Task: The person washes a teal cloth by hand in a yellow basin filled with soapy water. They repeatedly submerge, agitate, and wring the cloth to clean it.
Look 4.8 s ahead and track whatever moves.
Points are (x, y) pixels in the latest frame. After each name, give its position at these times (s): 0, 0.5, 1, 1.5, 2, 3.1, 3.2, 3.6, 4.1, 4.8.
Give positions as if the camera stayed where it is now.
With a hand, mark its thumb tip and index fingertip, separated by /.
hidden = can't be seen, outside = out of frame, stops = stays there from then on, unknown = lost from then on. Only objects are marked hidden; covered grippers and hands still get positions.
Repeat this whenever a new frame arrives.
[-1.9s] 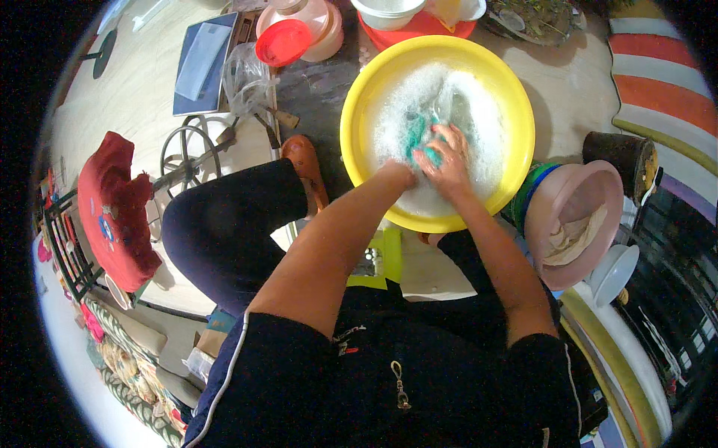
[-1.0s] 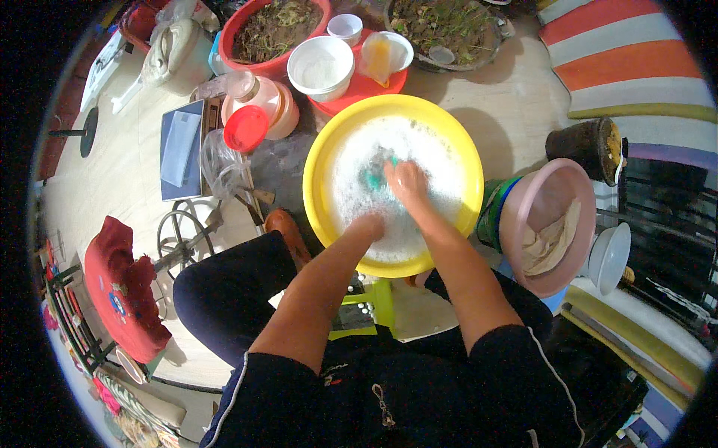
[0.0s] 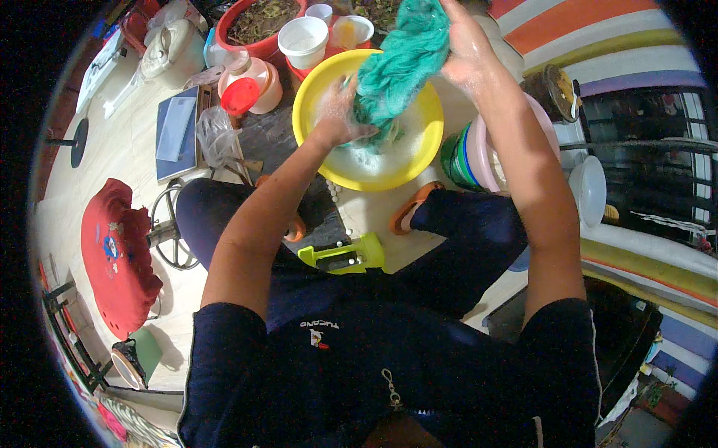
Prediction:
teal cloth: (401, 65) (387, 77) (398, 69) (388, 63) (368, 69) (348, 108) (347, 111) (357, 107) (346, 112) (356, 111)
left hand: (368, 120)/(359, 75) (365, 54)/(370, 45) (376, 9)/(378, 8) (386, 102)/(392, 50) (360, 64)/(353, 56) (372, 119)/(368, 123) (362, 117)/(358, 126) (353, 113)/(359, 117) (361, 108)/(370, 109) (362, 101)/(356, 103)
right hand: outside/(416, 8) (440, 2)/(409, 19) outside unknown

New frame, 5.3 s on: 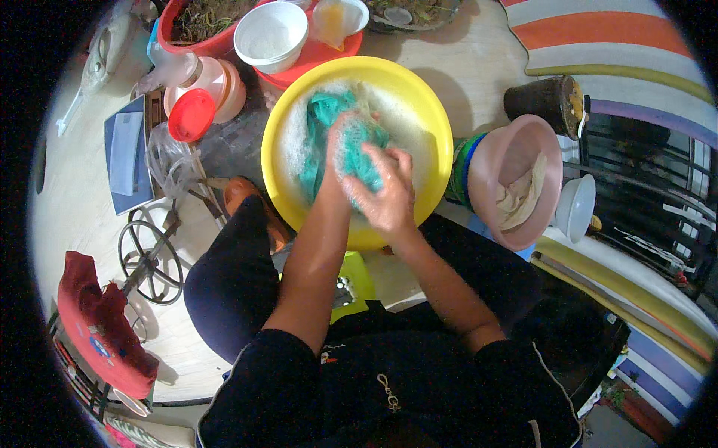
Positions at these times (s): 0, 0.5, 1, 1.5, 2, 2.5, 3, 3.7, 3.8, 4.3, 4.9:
teal cloth: (346, 141) (328, 140) (351, 143) (337, 139) (357, 137) (368, 145) (366, 142) (364, 142) (369, 141) (367, 149) (348, 139)
left hand: (347, 113)/(361, 115) (345, 125)/(351, 133) (359, 122)/(347, 122) (348, 124)/(364, 120) (365, 121)/(375, 120) (357, 117)/(364, 123) (353, 115)/(364, 114) (361, 119)/(370, 120) (366, 113)/(371, 115) (345, 113)/(355, 117) (357, 123)/(369, 123)
right hand: (351, 179)/(372, 148) (348, 148)/(359, 139) (376, 158)/(386, 140) (348, 154)/(364, 131) (386, 108)/(395, 110) (384, 156)/(392, 149) (362, 118)/(378, 108) (371, 124)/(385, 124) (380, 119)/(395, 116) (384, 142)/(377, 123) (355, 152)/(369, 151)

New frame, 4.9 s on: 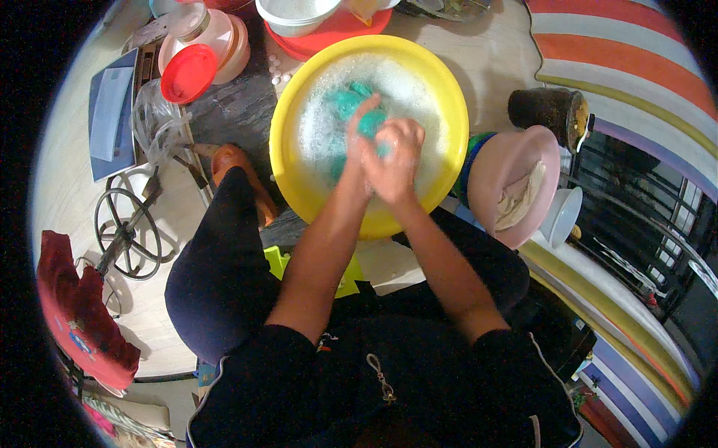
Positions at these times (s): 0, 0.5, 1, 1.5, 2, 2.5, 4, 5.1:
teal cloth: (361, 121) (380, 123) (383, 121) (384, 118) (362, 113) (379, 130) (385, 142) (374, 128)
left hand: (372, 105)/(383, 106) (386, 101)/(387, 100) (366, 97)/(369, 100) (388, 112)/(403, 108) (361, 107)/(378, 98) (371, 90)/(403, 109) (358, 94)/(373, 92) (377, 93)/(410, 97)
right hand: (368, 136)/(384, 138) (397, 92)/(405, 102) (395, 130)/(401, 121) (402, 93)/(419, 86) (380, 128)/(387, 113) (395, 193)/(402, 164) (399, 113)/(406, 99) (400, 155)/(401, 125)

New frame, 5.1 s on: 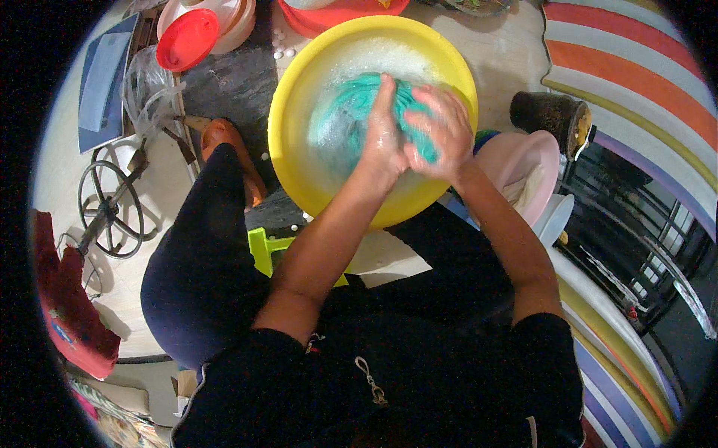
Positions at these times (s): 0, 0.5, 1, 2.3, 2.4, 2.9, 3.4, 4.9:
teal cloth: (379, 115) (377, 130) (372, 122) (381, 134) (382, 134) (379, 137) (387, 137) (378, 127)
left hand: (387, 78)/(420, 86) (432, 104)/(442, 111) (435, 132)/(433, 121) (376, 99)/(394, 101) (378, 98)/(392, 102) (394, 89)/(388, 83) (381, 100)/(403, 99) (372, 99)/(387, 97)
right hand: (403, 146)/(409, 115) (413, 153)/(423, 139) (404, 117)/(413, 90) (396, 102)/(406, 101) (409, 97)/(417, 101) (404, 129)/(404, 134) (391, 106)/(407, 96) (380, 122)/(393, 108)

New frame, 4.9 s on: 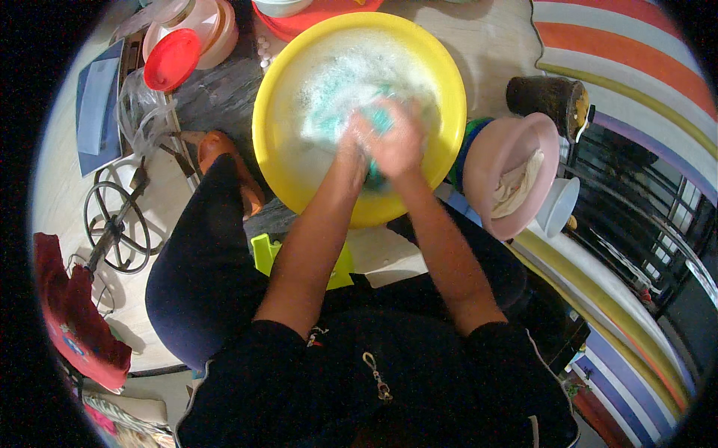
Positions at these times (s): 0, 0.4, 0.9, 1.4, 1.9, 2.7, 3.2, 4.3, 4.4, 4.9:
teal cloth: (365, 123) (354, 122) (353, 114) (357, 114) (349, 108) (383, 129) (377, 142) (377, 134) (371, 132) (372, 130)
left hand: (356, 96)/(372, 93) (360, 97)/(365, 103) (385, 100)/(369, 85) (343, 81)/(367, 74) (361, 93)/(376, 95) (336, 110)/(368, 107) (361, 107)/(372, 107) (331, 98)/(345, 94) (333, 89)/(353, 83) (338, 86)/(356, 86)
right hand: (364, 118)/(377, 103) (368, 107)/(377, 106) (372, 137)/(380, 108) (349, 169)/(347, 153) (359, 120)/(370, 124) (375, 106)/(393, 89) (365, 111)/(385, 116) (375, 98)/(385, 83) (380, 118)/(373, 88) (358, 107)/(374, 93)

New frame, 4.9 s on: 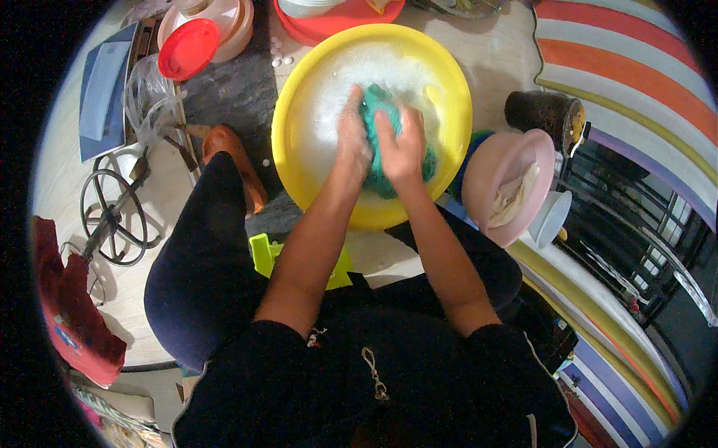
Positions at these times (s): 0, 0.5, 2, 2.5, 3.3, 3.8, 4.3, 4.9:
teal cloth: (384, 137) (381, 122) (380, 153) (382, 147) (377, 143) (379, 146) (385, 148) (370, 139)
left hand: (353, 91)/(370, 93) (331, 74)/(350, 73) (362, 93)/(359, 106) (363, 90)/(380, 94) (337, 87)/(348, 89) (355, 102)/(372, 95) (372, 93)/(383, 98) (351, 86)/(367, 85)
right hand: (374, 114)/(389, 101) (378, 123)/(404, 94) (371, 132)/(382, 114) (367, 119)/(371, 106) (372, 124)/(386, 106) (357, 132)/(363, 118) (388, 100)/(395, 99) (365, 142)/(363, 120)

